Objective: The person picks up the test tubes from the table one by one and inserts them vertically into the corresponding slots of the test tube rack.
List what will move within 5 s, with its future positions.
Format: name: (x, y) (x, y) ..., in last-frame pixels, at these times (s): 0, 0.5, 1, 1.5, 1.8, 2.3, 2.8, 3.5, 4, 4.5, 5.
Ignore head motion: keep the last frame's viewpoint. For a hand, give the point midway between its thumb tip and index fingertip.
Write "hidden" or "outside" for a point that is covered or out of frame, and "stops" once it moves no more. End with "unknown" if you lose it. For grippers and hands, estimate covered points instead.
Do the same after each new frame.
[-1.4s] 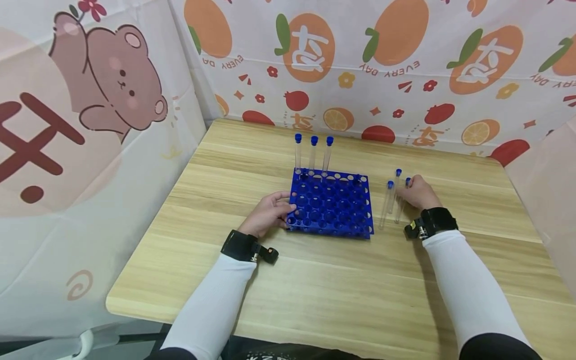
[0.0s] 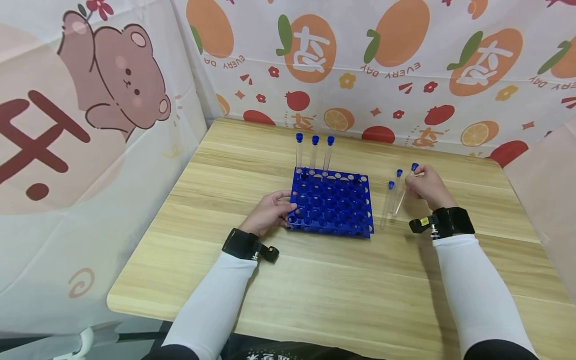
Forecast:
clear test tube with blue cap: (405, 191) (397, 179) (387, 166) (371, 161) (362, 161) (354, 156) (347, 158) (345, 163) stops
right hand: (398, 178) (389, 164) (381, 144) (362, 137) (351, 137) (344, 133) (338, 136) (333, 142) (329, 146) stops

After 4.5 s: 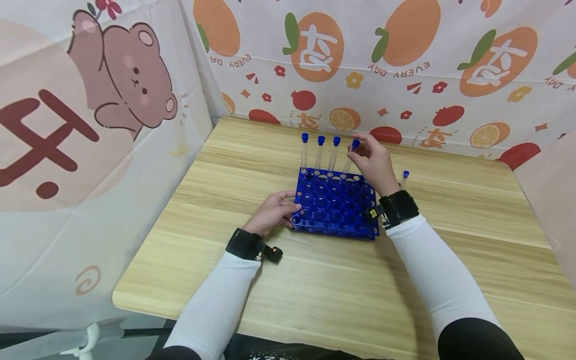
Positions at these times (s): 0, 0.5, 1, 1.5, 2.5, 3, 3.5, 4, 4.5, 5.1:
clear test tube with blue cap: (404, 184) (404, 184) (404, 184) (404, 184) (404, 184) (404, 184) (404, 184) (404, 184) (404, 184) (403, 198)
right hand: (335, 144) (333, 145) (333, 146) (333, 146) (337, 147) (370, 148) (391, 163) (392, 173) (391, 175) (390, 180)

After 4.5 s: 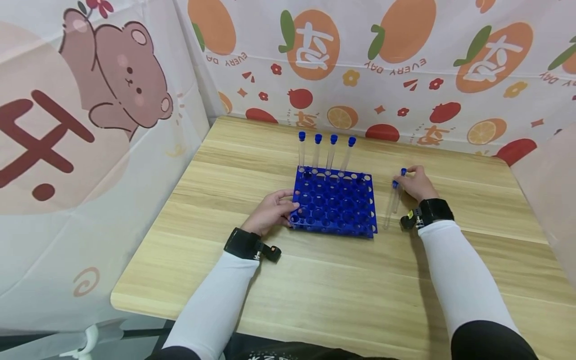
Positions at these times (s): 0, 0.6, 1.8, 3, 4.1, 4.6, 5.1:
clear test tube with blue cap: (399, 192) (398, 192) (399, 191) (403, 187) (407, 187) (407, 187) (401, 180)
right hand: (389, 172) (388, 178) (388, 184) (390, 179) (394, 181) (396, 178) (397, 169)

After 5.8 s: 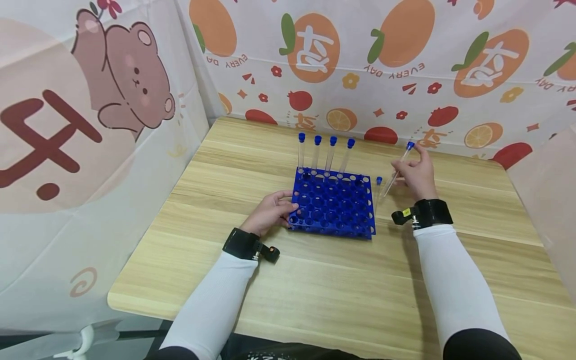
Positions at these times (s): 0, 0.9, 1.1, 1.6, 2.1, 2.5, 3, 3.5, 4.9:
clear test tube with blue cap: (397, 171) (378, 155) (375, 155) (367, 157) (363, 159) (360, 162) stops
right hand: (389, 151) (371, 134) (366, 135) (361, 137) (355, 140) (349, 144) (345, 149) (342, 156) (341, 154)

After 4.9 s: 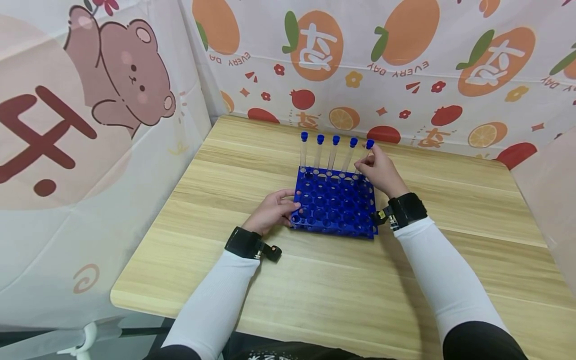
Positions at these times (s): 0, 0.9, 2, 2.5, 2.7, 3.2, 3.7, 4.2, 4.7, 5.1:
right hand: (343, 153) (363, 151) (366, 178) stops

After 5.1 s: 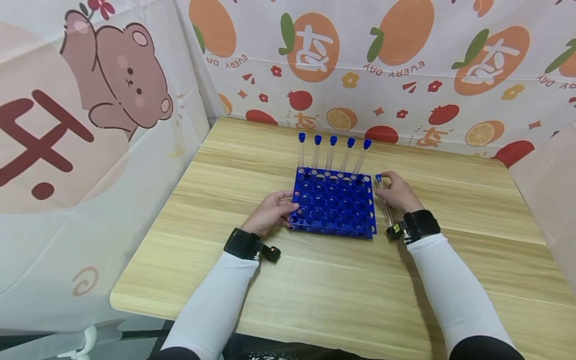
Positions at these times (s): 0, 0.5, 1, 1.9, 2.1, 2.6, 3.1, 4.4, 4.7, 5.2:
clear test tube with blue cap: (385, 202) (385, 200) (389, 193) (391, 170) (390, 166) (384, 163) (379, 164) (373, 166) stops
right hand: (365, 182) (366, 180) (370, 170) (377, 146) (379, 144) (377, 141) (372, 143) (363, 149) stops

